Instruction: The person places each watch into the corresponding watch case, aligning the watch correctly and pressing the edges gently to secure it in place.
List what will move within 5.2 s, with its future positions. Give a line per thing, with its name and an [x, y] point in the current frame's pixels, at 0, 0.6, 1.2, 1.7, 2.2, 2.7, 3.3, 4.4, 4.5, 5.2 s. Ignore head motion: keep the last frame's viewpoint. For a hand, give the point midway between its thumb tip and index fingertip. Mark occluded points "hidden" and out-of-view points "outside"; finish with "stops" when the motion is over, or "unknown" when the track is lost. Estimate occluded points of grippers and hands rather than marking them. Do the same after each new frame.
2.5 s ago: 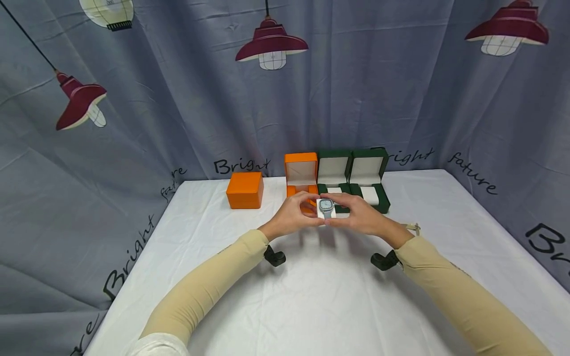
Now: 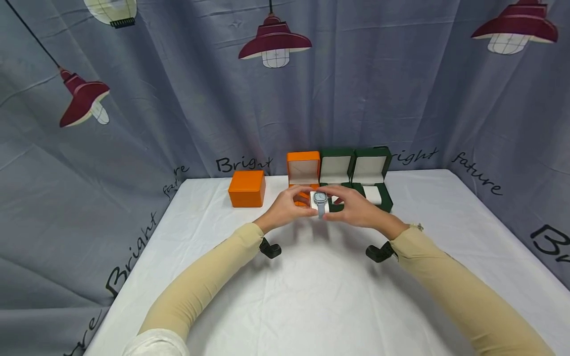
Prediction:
gray-blue watch on white cushion: [320, 201] [312, 193] [308, 187] [304, 187] [304, 189] [304, 192] stops
left hand: [324, 200] [317, 193] [312, 187] [309, 188] [309, 189] [310, 192] stops
right hand: [326, 203] [317, 195] [313, 189] [311, 189] [309, 191] [309, 193] [311, 195] stops

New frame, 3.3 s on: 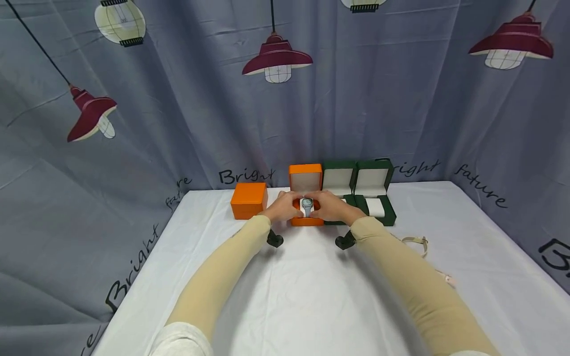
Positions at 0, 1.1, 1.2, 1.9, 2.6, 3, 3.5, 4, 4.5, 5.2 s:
left hand: [312, 206] [312, 206] [312, 206] [311, 205] [302, 192] [297, 178] [298, 165] [300, 167] [302, 170] [303, 178]
right hand: [313, 206] [316, 206] [316, 206] [317, 203] [321, 191] [322, 176] [316, 166] [318, 167] [318, 171] [318, 179]

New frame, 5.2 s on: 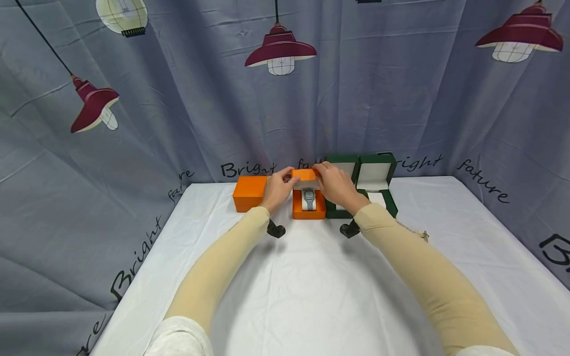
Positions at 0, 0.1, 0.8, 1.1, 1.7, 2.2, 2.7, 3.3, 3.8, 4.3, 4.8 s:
orange watch box: [307, 193] [307, 194] [308, 197] [307, 199] [307, 198] [299, 195] [290, 193] [285, 192] stops
left hand: [305, 172] [305, 175] [305, 190] [305, 200] [307, 202] [301, 197] [293, 194] [286, 195] [286, 196] [299, 194] [323, 200]
right hand: [321, 174] [321, 176] [323, 193] [323, 203] [319, 202] [311, 198] [304, 196] [299, 194] [299, 196] [310, 194] [334, 200]

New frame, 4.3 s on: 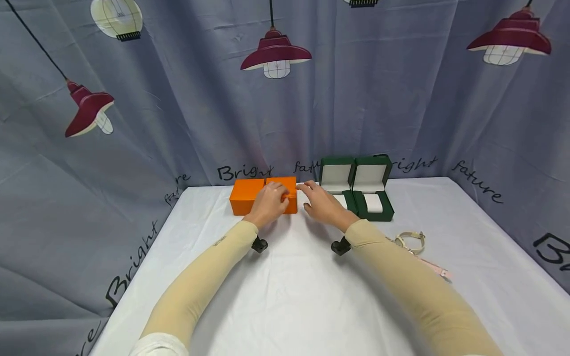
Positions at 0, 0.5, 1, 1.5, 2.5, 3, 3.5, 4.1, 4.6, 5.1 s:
left hand: [295, 196] [319, 201] [336, 202] [339, 205] [337, 206] [330, 206] [331, 204] [334, 203] stops
right hand: [307, 196] [330, 201] [350, 204] [354, 207] [351, 207] [344, 208] stops

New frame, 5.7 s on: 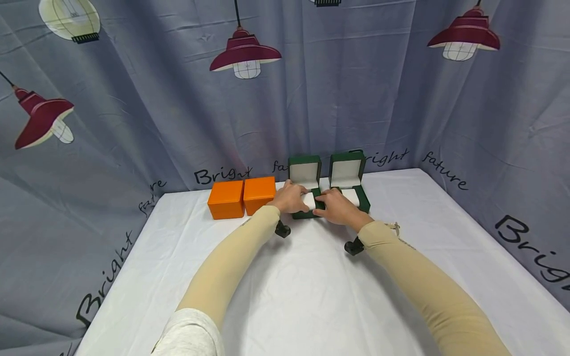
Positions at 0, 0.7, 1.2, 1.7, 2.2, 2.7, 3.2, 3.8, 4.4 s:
pink watch: hidden hidden hidden [380, 244] [380, 244] [380, 244] [376, 246] [368, 250] [346, 247]
right hand: [322, 205] [321, 206] [324, 203] [335, 207] [357, 220] [380, 239] [384, 250] [377, 243] [356, 239]

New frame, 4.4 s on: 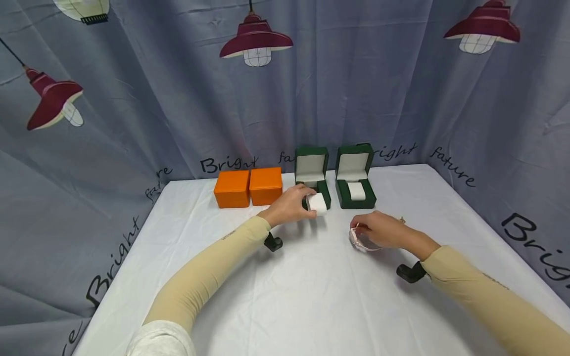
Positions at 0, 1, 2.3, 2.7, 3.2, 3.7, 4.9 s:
pink watch: [357, 240] [343, 229] [346, 234] [345, 235] [343, 236] [340, 235] [337, 223]
right hand: [363, 233] [348, 222] [353, 233] [348, 230] [347, 228] [350, 227] [339, 220]

